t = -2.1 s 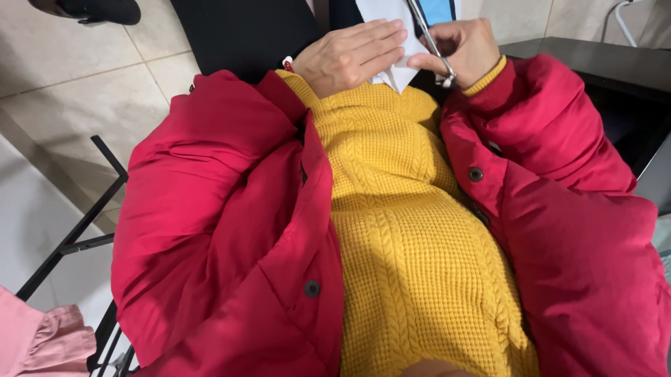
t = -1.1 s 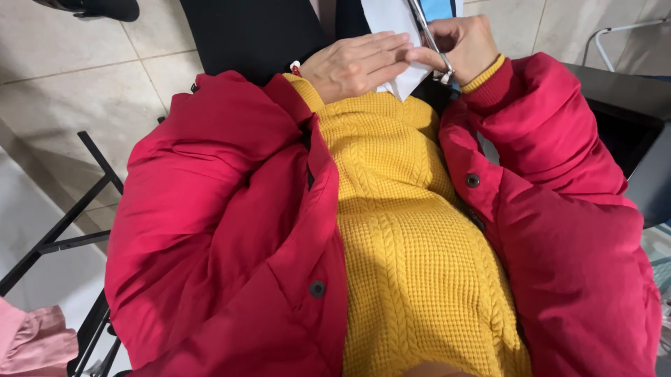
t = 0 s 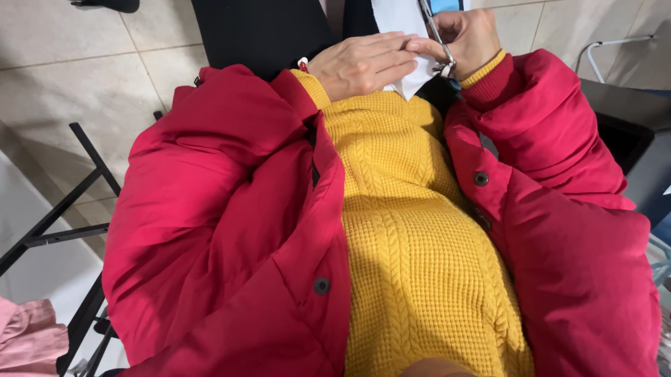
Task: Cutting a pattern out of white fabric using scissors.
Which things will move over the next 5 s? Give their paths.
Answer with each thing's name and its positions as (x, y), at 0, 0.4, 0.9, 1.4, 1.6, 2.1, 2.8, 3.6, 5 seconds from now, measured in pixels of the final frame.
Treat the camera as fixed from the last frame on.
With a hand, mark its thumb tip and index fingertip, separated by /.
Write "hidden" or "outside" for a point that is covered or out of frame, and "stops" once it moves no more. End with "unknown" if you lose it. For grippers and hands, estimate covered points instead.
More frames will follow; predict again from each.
metal scissors: (434, 31) (432, 15) (432, 11) (430, 9) (429, 0) outside outside outside (375, 15)
white fabric with blue stripes: (447, 5) (454, 71) stops
long white fabric strip: (403, 26) (400, 22) (395, 19) (395, 14) (395, 18) (396, 17) (407, 14) (70, 148) hidden
left hand: (393, 72)/(410, 60) (391, 71)/(411, 59) (392, 68)/(412, 56) (393, 69)/(414, 56) (392, 68)/(414, 57) (395, 66)/(415, 56) (399, 64)/(423, 55) (68, 203)/(59, 199) (396, 161)/(406, 113)
right hand: (409, 45)/(434, 44) (411, 22)/(436, 28) (403, 17)/(435, 23) (404, 16)/(430, 20) (401, 8)/(428, 12) (397, 1)/(437, 8) outside (397, 15)/outside (345, 100)/outside

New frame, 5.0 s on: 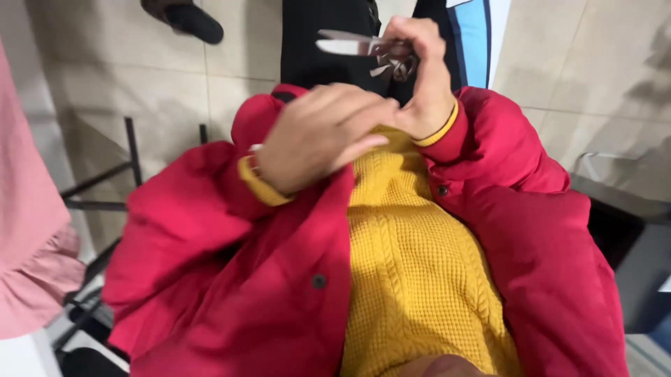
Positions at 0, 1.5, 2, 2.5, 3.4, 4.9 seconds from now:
metal scissors: (375, 48) hidden hidden hidden (432, 102) (435, 92)
white fabric with blue stripes: (478, 40) hidden outside (446, 29) (438, 35) (438, 26)

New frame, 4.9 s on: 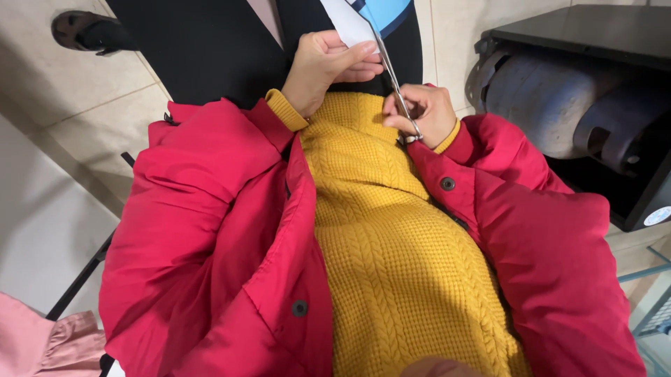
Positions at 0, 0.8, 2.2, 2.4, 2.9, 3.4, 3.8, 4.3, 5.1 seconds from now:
metal scissors: (393, 82) (389, 75) (387, 70) (387, 65) (389, 63) (393, 56) (394, 55) (396, 54) (387, 52)
left hand: (366, 44)/(373, 46) (363, 46)/(371, 45) (353, 33)/(364, 26) (355, 35)/(365, 28) (355, 36)/(365, 28) (356, 37)/(365, 30) (357, 39)/(367, 32) (357, 38)/(367, 31) (342, 24)/(354, 22)
right hand: (382, 124)/(390, 113) (376, 116)/(388, 106) (374, 108)/(383, 99) (372, 102)/(382, 93) (379, 103)/(388, 94) (394, 100)/(398, 90) (394, 99)/(404, 89) (396, 100)/(407, 91) (384, 98)/(392, 83)

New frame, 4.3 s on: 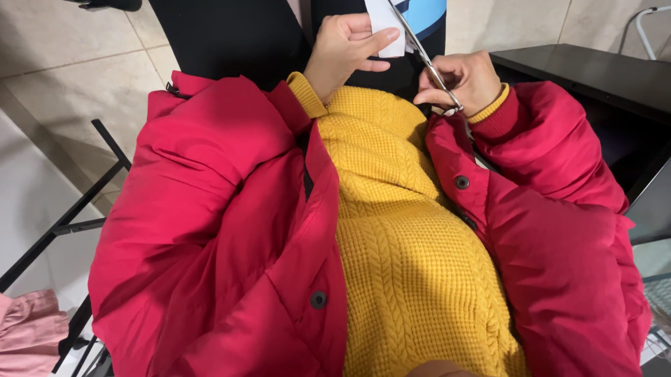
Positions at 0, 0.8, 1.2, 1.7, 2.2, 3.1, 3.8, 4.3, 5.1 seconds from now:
metal scissors: (424, 55) (416, 52) (415, 47) (416, 49) (416, 50) (415, 42) (412, 33) (408, 27) (411, 25)
white fabric with blue stripes: (411, 17) (412, 13) (412, 10) (411, 9) (413, 11) (414, 10) (414, 1) outside outside
left hand: (393, 33)/(401, 28) (382, 16)/(392, 16) (382, 16)/(392, 15) (383, 17)/(393, 20) (384, 19)/(394, 15) (386, 19)/(396, 17) outside outside outside
right hand: (417, 101)/(428, 94) (407, 97)/(415, 83) (406, 89)/(413, 79) (407, 93)/(416, 86) (406, 94)/(416, 86) (401, 80)/(416, 74) (398, 67)/(409, 63) (395, 62)/(409, 58) (394, 58)/(406, 55)

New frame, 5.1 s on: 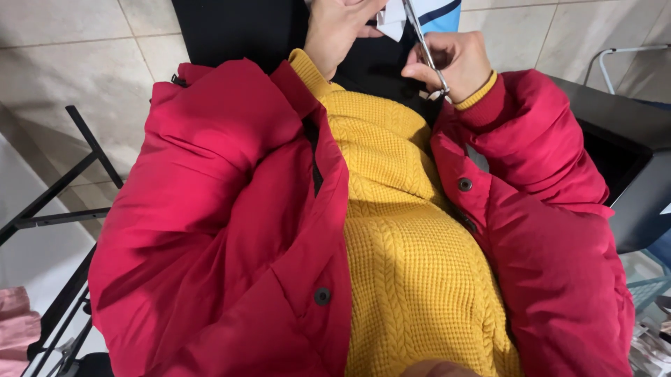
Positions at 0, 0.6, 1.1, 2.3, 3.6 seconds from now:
metal scissors: (423, 42) (420, 37) (418, 31) (432, 5) (529, 151)
white fabric with blue stripes: (430, 15) (428, 9) (432, 3) outside hidden
left hand: outside outside outside outside (27, 156)/(10, 153)
right hand: (404, 72)/(415, 69) (399, 65)/(418, 61) (400, 54)/(411, 51) (406, 17)/(416, 18) (515, 144)/(543, 139)

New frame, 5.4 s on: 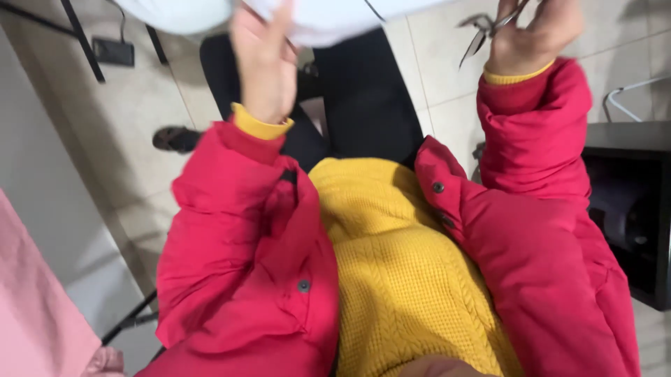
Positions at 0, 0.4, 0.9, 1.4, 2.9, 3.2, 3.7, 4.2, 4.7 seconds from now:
metal scissors: hidden (453, 85) (423, 145) (401, 150) (395, 142) (392, 138) (393, 137) (392, 130) (394, 130)
white fabric with blue stripes: (325, 16) (373, 83) (358, 103) (368, 107) (373, 111) stops
left hand: (283, 13)/(279, 1) (327, 97)/(327, 90) (352, 118)/(354, 116) (378, 124)/(379, 126) (377, 128)/(379, 134) (378, 127)/(380, 133) (375, 128)/(376, 133) stops

